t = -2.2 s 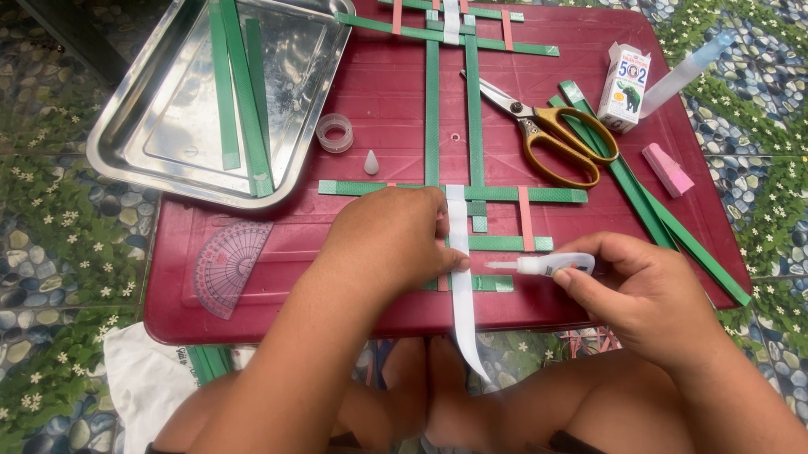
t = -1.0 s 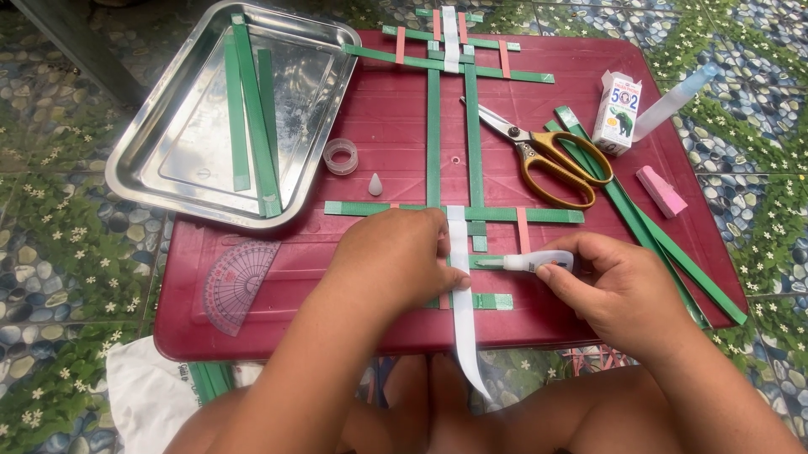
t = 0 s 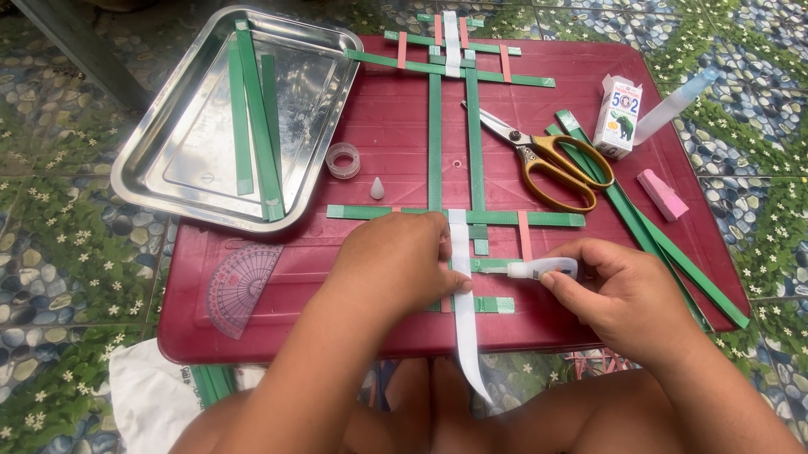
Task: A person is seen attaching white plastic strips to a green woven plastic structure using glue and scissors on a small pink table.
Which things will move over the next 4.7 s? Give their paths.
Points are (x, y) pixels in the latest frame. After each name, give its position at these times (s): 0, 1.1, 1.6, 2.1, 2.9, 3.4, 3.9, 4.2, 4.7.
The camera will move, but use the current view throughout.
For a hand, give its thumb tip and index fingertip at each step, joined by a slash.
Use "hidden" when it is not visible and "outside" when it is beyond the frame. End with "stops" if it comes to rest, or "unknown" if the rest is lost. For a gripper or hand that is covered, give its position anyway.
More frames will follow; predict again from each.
small white glue bottle: (542, 269) (575, 241) (584, 226) (558, 190) (531, 213) (533, 218) (534, 221) (526, 235) (645, 161)
small translucent glue cap: (377, 189) (377, 189) hidden hidden (482, 189) (484, 194) (476, 201) (490, 192) (643, 131)
left hand: (463, 287)/(438, 266) (484, 265)/(464, 251) (478, 203)/(437, 170) (407, 167)/(403, 171) (492, 196)/(486, 194) (485, 202)/(477, 204) (480, 206)/(474, 215) (496, 204)/(498, 211) (479, 185)/(479, 169)
right hand: (549, 277)/(543, 271) (583, 253)/(570, 247) (582, 248)/(567, 238) (557, 206)/(546, 189) (536, 222)/(518, 218) (532, 228)/(516, 220) (532, 232)/(516, 222) (503, 247)/(492, 250) (612, 173)/(596, 155)

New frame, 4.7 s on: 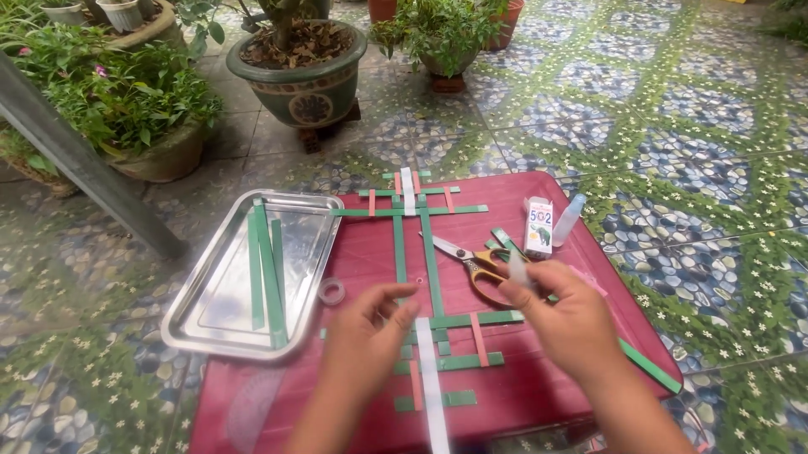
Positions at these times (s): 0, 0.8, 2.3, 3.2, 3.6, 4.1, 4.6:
small white glue bottle: (520, 275) (570, 243) (562, 250) stops
small translucent glue cap: (514, 256) (582, 227) (569, 233) stops
short pink plastic strip: hidden hidden hidden (440, 320) (455, 323) (442, 378) (442, 376)
left hand: (415, 305)/(417, 292) (392, 299)/(401, 296) (405, 309)/(458, 290) (420, 306)/(432, 312) (435, 324)/(449, 320) (419, 358)/(425, 350) (412, 362)/(431, 357)
right hand: (502, 285)/(497, 270) (556, 251)/(564, 254) (419, 368)/(419, 343) (461, 329)/(455, 321) (478, 334)/(472, 325) (445, 392)/(453, 397) (444, 390)/(451, 395)

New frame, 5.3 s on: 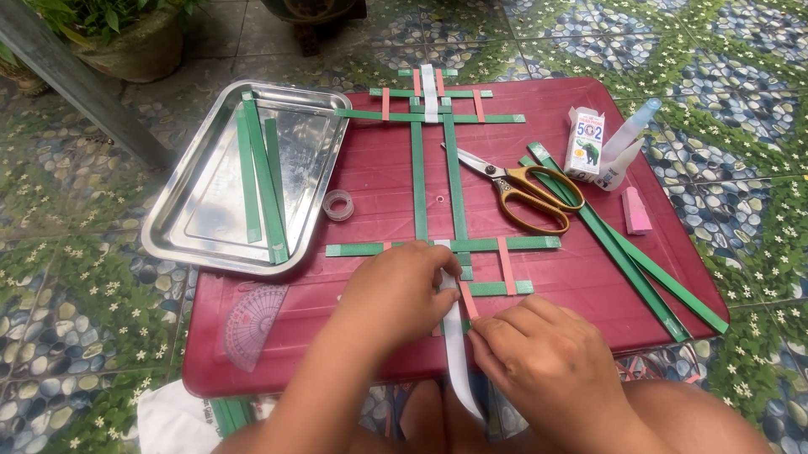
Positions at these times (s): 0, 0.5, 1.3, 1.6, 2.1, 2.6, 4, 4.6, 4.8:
right hand: (473, 324)/(483, 333) (470, 328)/(486, 340) (472, 331)/(495, 354) (471, 329)/(496, 353) (471, 329)/(496, 354) (470, 332)/(492, 352) (468, 339)/(487, 354) stops

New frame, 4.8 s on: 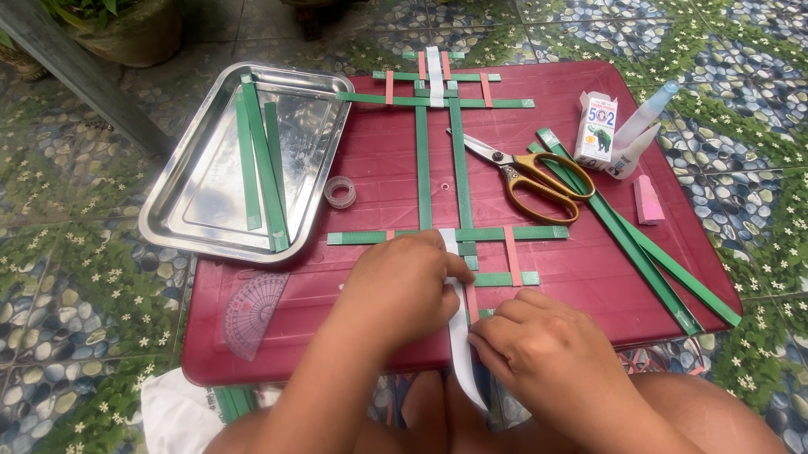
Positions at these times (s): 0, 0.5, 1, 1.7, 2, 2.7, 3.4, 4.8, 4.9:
left hand: (442, 286)/(469, 281) (443, 288)/(469, 281) (445, 293)/(469, 283) (452, 303)/(468, 289) (448, 297)/(466, 273) (451, 307)/(451, 307) (446, 301)/(446, 311) (449, 303)/(464, 298) (449, 304)/(460, 305)
right hand: (471, 333)/(490, 344) (504, 332)/(489, 319) (504, 345)/(496, 334) (504, 343)/(502, 336) (506, 343)/(503, 336) (503, 343)/(506, 336) (506, 351)/(509, 346) (507, 346)/(504, 334) (507, 350)/(505, 340)

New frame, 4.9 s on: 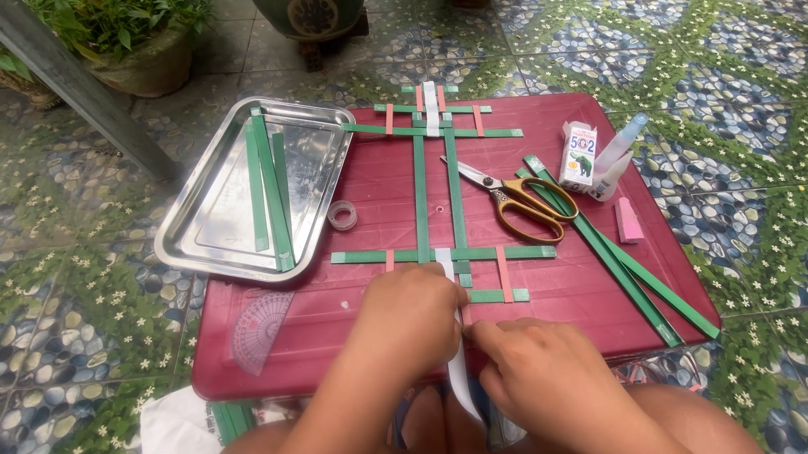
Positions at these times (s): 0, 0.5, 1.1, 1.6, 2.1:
right hand: (500, 364)/(498, 354) (503, 380)/(474, 331) (500, 382)/(486, 350) (499, 379)/(490, 355) (498, 380)/(498, 364)

